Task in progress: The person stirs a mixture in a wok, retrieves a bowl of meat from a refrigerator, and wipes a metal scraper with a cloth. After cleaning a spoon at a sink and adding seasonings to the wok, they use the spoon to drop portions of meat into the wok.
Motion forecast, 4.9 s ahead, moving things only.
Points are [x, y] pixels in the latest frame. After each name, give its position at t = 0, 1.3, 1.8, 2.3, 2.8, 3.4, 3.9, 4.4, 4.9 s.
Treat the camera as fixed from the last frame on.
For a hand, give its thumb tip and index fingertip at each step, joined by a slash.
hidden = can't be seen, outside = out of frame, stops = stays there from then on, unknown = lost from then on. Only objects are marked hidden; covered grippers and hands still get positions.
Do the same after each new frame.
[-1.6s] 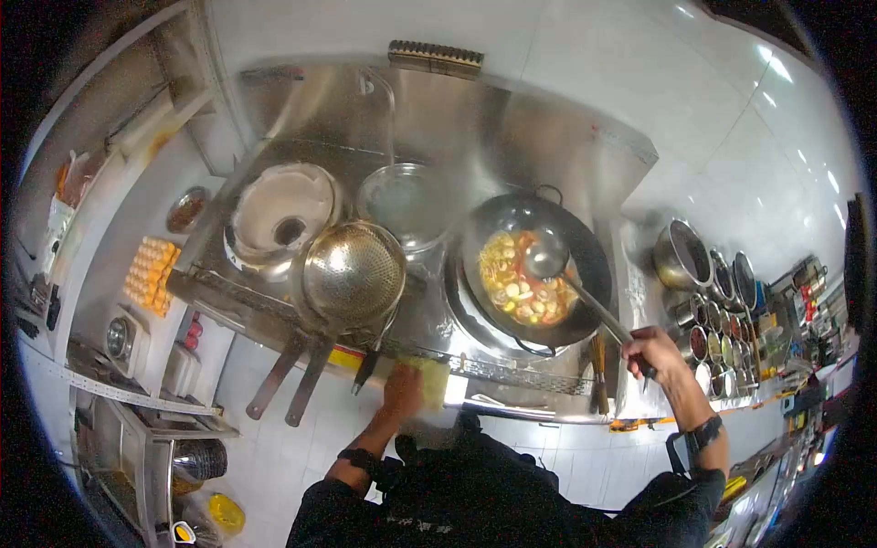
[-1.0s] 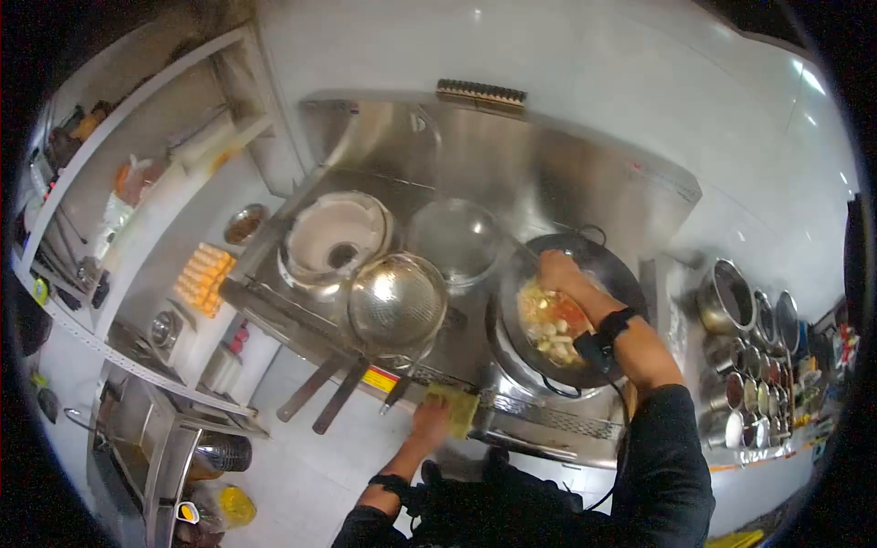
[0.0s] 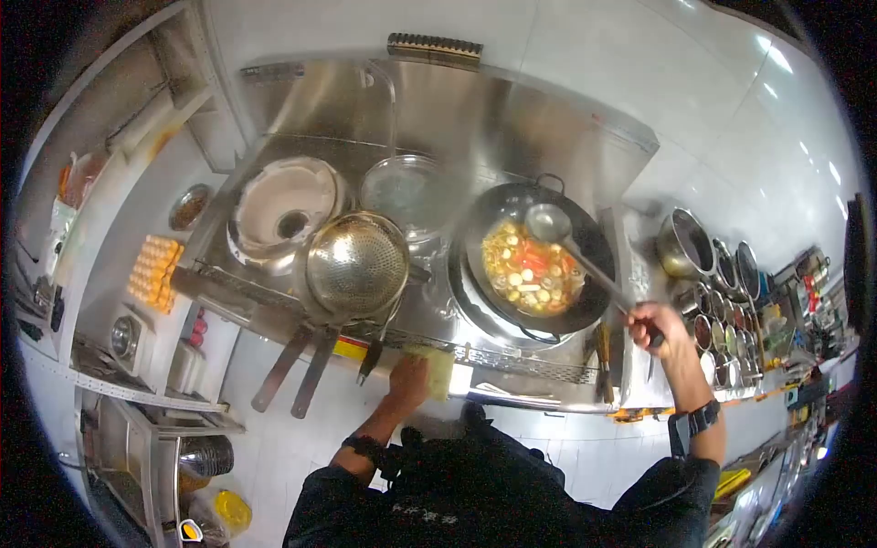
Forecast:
long steel ladle: [578, 256] [481, 188] [575, 262] [531, 195] [457, 214] [557, 194] [592, 265] [472, 195] [480, 189]
right hand: [636, 311]/[631, 317] [519, 202]/[521, 207] [630, 313]/[627, 318] [598, 261]/[600, 244] [471, 213]/[473, 215] [607, 225]/[595, 232] [641, 329]/[640, 326] [499, 221]/[501, 211] [515, 203]/[516, 208]

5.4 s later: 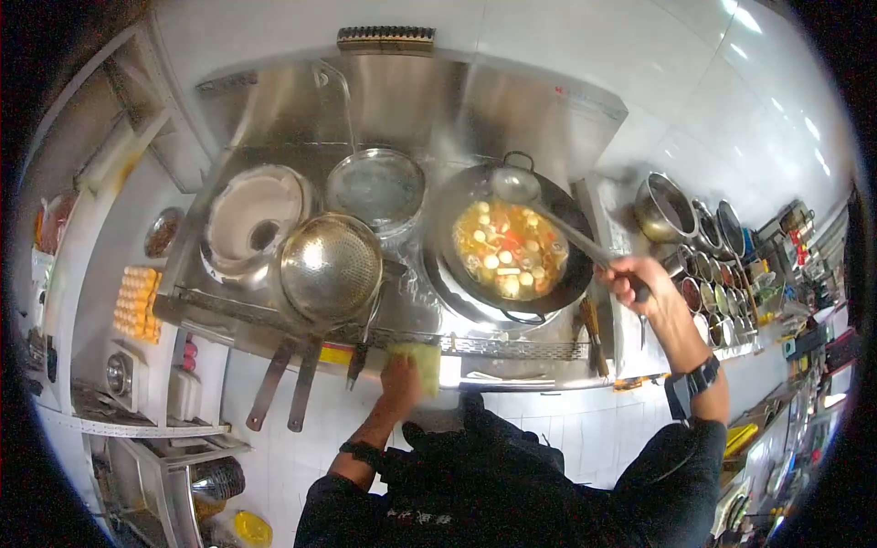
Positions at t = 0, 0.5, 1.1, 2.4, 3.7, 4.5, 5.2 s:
long steel ladle: [555, 221] [564, 229] [414, 201] [538, 184] [546, 225] [381, 131] [401, 224]
curved steel faucet spout: [336, 73] [336, 73] [336, 73] [336, 73] [336, 73] [325, 68] [355, 54]
right hand: [615, 262]/[607, 271] [625, 299]/[623, 283] [434, 219]/[432, 218] [606, 249]/[608, 235] [608, 270]/[604, 279] [470, 177]/[462, 156] [427, 261]/[429, 265]

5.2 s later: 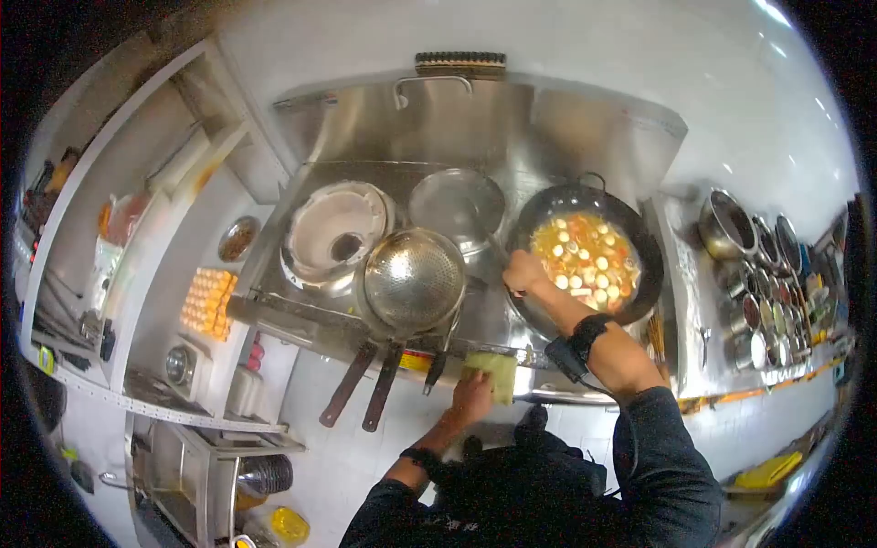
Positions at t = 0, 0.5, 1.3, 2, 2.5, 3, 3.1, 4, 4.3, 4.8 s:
long steel ladle: [491, 238] [507, 300] [488, 304] stops
steel refrigerator door: hidden hidden [673, 517] [673, 517] [673, 517] [673, 517] [673, 517] [758, 482] [762, 476] [764, 466]
left hand: [487, 391]/[488, 378] [487, 404]/[491, 384] [582, 410]/[587, 404] [698, 491]/[699, 491] [696, 454]/[697, 453] [740, 504]/[735, 503] [732, 523]/[723, 524] [761, 461]/[761, 455] [768, 447]/[771, 444] [773, 442]/[776, 435]
right hand: [512, 274]/[513, 278] [529, 375]/[538, 358] [611, 451]/[612, 444] unknown

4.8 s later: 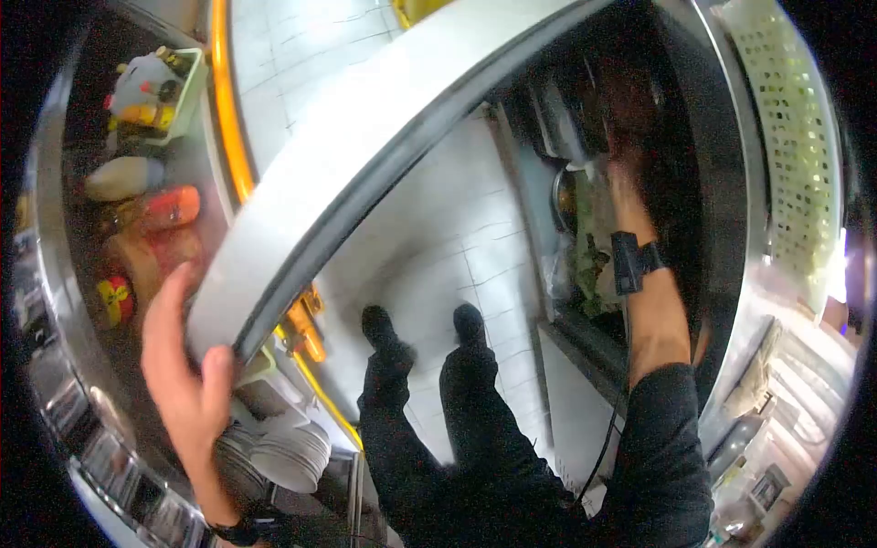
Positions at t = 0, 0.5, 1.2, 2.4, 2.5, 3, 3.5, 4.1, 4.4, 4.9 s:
steel refrigerator door: [377, 144] [492, 199] hidden hidden hidden hidden hidden hidden hidden outside
steel bowl of minced meat: hidden [573, 419] outside outside outside outside outside outside outside outside
left hand: [225, 342]/[181, 273] [340, 443]/[290, 396] outside outside outside outside outside outside outside outside
right hand: [620, 121]/[613, 118] [619, 451]/[612, 435] outside outside outside outside outside outside outside outside

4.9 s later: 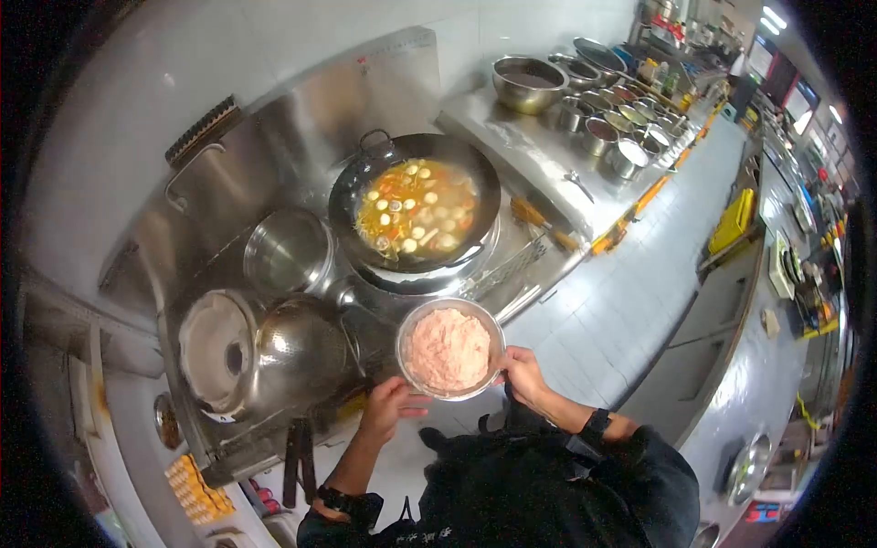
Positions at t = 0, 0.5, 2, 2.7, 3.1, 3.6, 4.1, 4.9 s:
long steel ladle: [373, 316] [388, 328] [353, 333] stops
yellow-green cloth: [412, 373] [412, 373] [425, 350] hidden hidden hidden hidden hidden
steel bowl of minced meat: [449, 349] [545, 309] [494, 333] [420, 362] [417, 361] [413, 361] [405, 361] [405, 361]
long metal scraper: [521, 292] [521, 292] [521, 292] [521, 292] [521, 292] [521, 292] [521, 292] [492, 317]
left hand: [407, 384]/[417, 382] [477, 366]/[473, 358] [448, 365]/[434, 345] [448, 415]/[443, 405] [439, 403]/[431, 391] [409, 403]/[405, 404] [396, 405]/[394, 404] [434, 413]/[436, 413]
right hand: [496, 360]/[494, 362] [585, 313]/[581, 315] [542, 333]/[546, 338] [458, 359]/[457, 361] [453, 357]/[455, 358] [448, 362]/[449, 362] [449, 367]/[448, 361] [521, 292]/[513, 293]

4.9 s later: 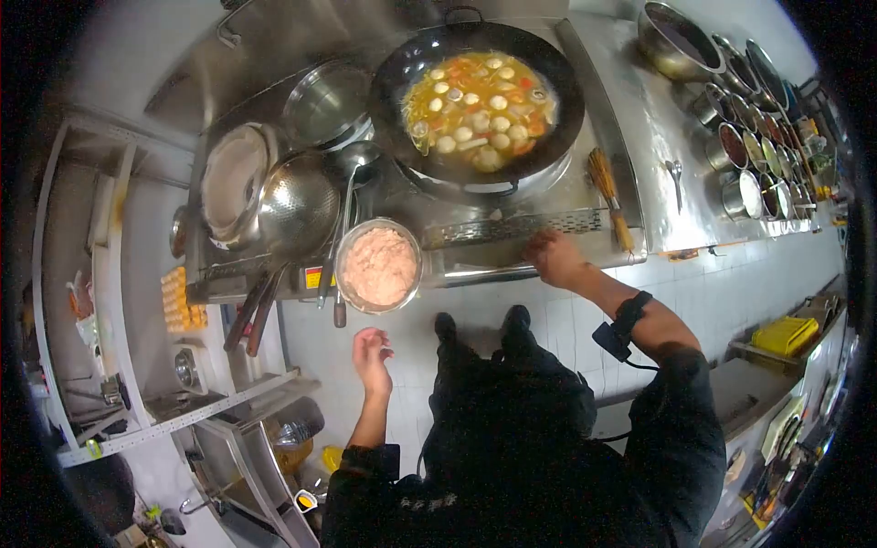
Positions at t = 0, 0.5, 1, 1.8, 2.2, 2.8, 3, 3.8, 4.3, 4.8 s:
long metal scraper: [493, 267] [542, 281] [654, 374] [648, 420] [660, 480] [646, 508] [648, 512] [651, 512] [648, 513] [642, 500]
beige cloth: [735, 466] [735, 466] [735, 466] [735, 466] [735, 466] [735, 466] [735, 466] [734, 477] [708, 502] [671, 517]
left hand: [372, 334]/[377, 334] [463, 345]/[463, 339] [578, 373]/[585, 367] [627, 415]/[626, 414] [651, 435]/[649, 436] [659, 488]/[661, 483] [666, 491]/[667, 487] [738, 472]/[738, 472] [720, 510]/[714, 511] [651, 531]/[651, 529]
right hand: [538, 260]/[530, 255] [593, 265]/[587, 255] [650, 414]/[654, 408] [658, 441]/[658, 439] [650, 499]/[649, 499] [642, 500]/[641, 498] [647, 500]/[646, 499] [630, 522]/[629, 520] [643, 510]/[643, 507] [637, 498]/[635, 497]

